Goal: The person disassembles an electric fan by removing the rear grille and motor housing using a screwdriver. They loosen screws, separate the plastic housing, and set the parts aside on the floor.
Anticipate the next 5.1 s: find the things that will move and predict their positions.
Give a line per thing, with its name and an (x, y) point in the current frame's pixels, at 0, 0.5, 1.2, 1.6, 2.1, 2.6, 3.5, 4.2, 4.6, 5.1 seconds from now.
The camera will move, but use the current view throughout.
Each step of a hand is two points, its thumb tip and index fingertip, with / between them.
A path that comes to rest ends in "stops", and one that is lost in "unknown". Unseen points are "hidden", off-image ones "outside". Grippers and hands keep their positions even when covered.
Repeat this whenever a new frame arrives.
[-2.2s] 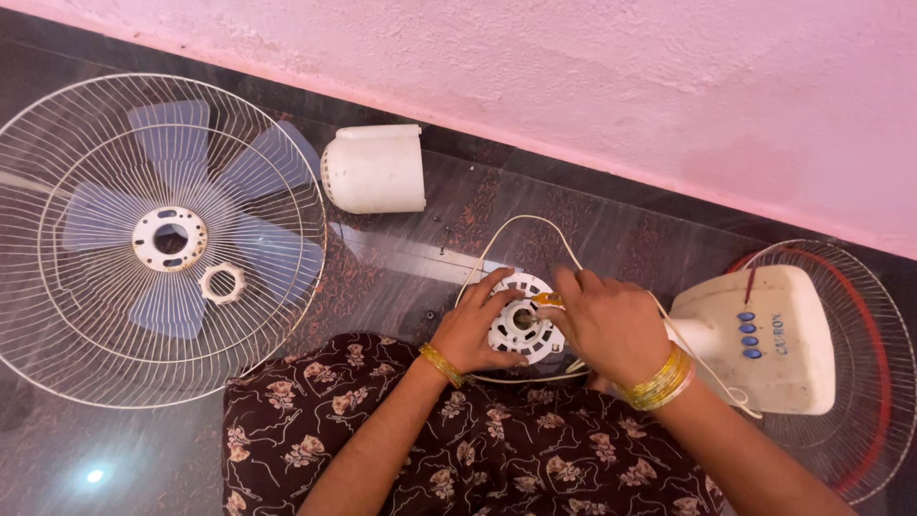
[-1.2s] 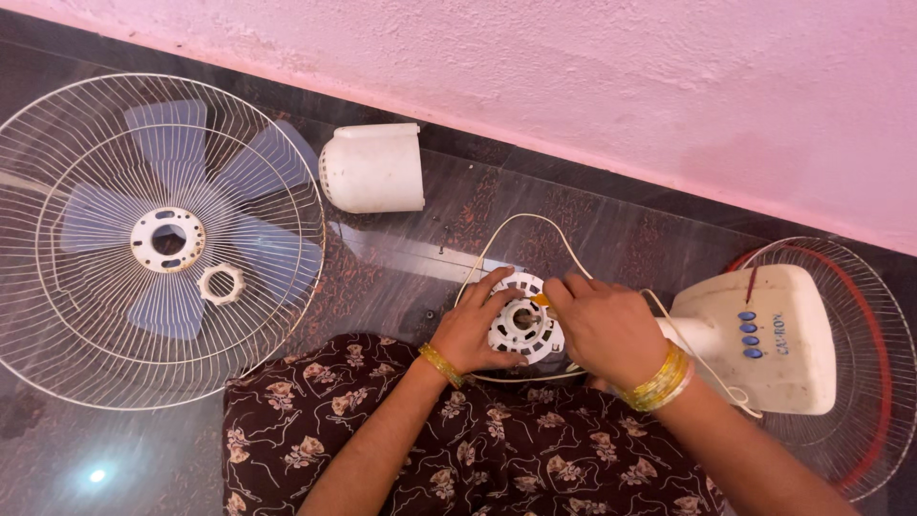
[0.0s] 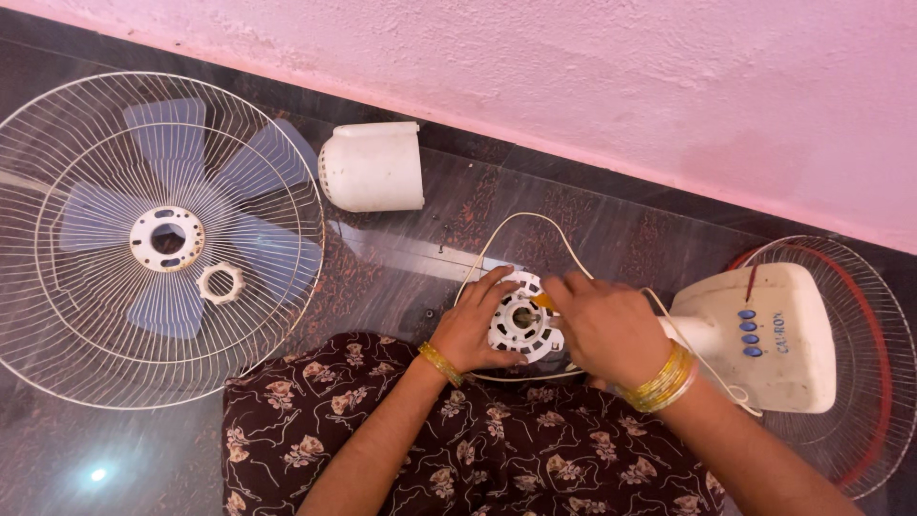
yellow-handled screwdriver: (543, 301) (539, 305) (533, 206) (442, 197) (438, 195) (522, 202) (556, 281) (548, 278) (542, 280) (557, 275)
right hand: (551, 318)/(558, 288) (553, 320)/(555, 304) (548, 232)/(528, 229) (453, 232)/(450, 218) (447, 232)/(447, 220) (518, 241)/(519, 235) (539, 329)/(542, 316) (549, 323)/(545, 313) (549, 327)/(547, 316) (557, 324)/(549, 309)

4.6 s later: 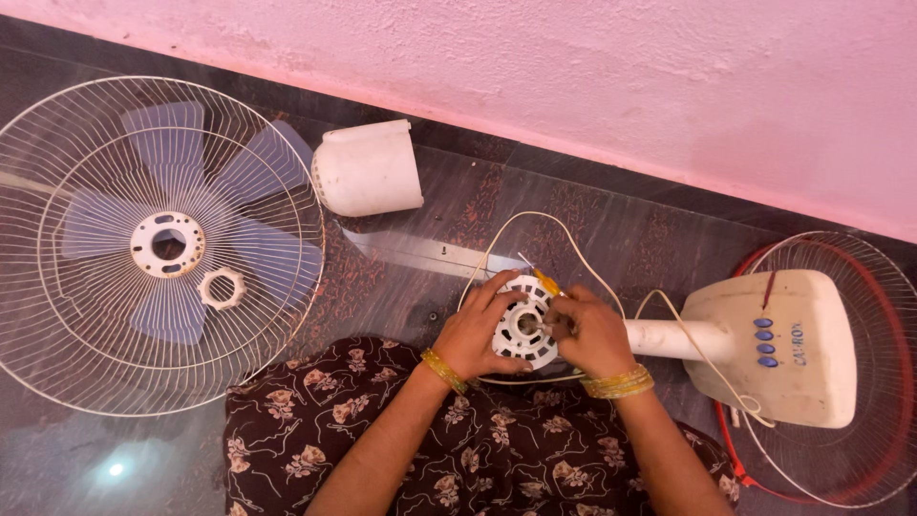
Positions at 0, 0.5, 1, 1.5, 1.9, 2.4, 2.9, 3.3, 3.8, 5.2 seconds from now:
yellow-handled screwdriver: (546, 282) (561, 277) (592, 345) (575, 338) (571, 336) (571, 336) (575, 329) stops
right hand: (552, 330)/(551, 319) (561, 328)/(553, 312) (621, 365)/(607, 340) (603, 363)/(585, 334) (597, 356)/(583, 331) (585, 354)/(589, 339) (577, 336)/(606, 331) (576, 342)/(595, 330) (574, 342)/(599, 331) (576, 339)/(606, 332)

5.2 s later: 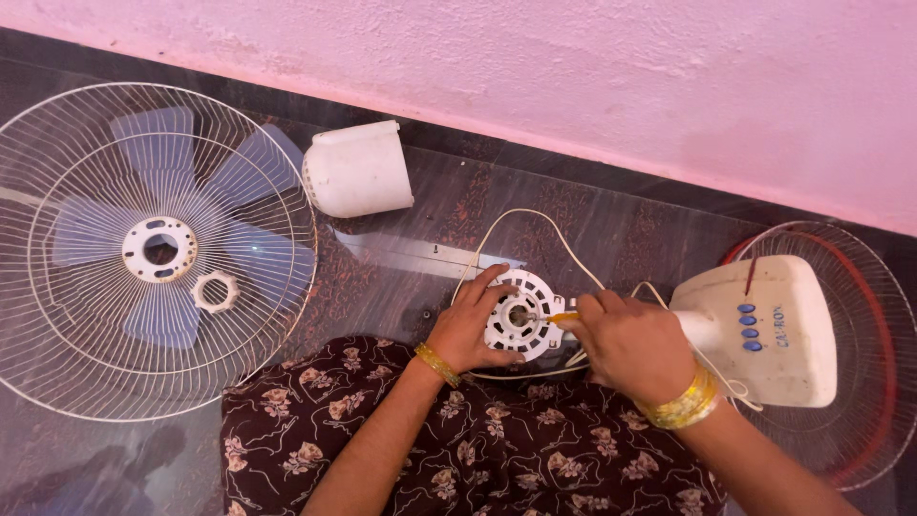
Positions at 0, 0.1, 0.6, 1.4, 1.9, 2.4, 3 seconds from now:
right hand: (565, 328)/(594, 320) (566, 330)/(590, 305) (571, 339)/(572, 317) (572, 338)/(575, 314) (558, 335)/(575, 322) (566, 334)/(585, 306) (571, 338)/(571, 306)

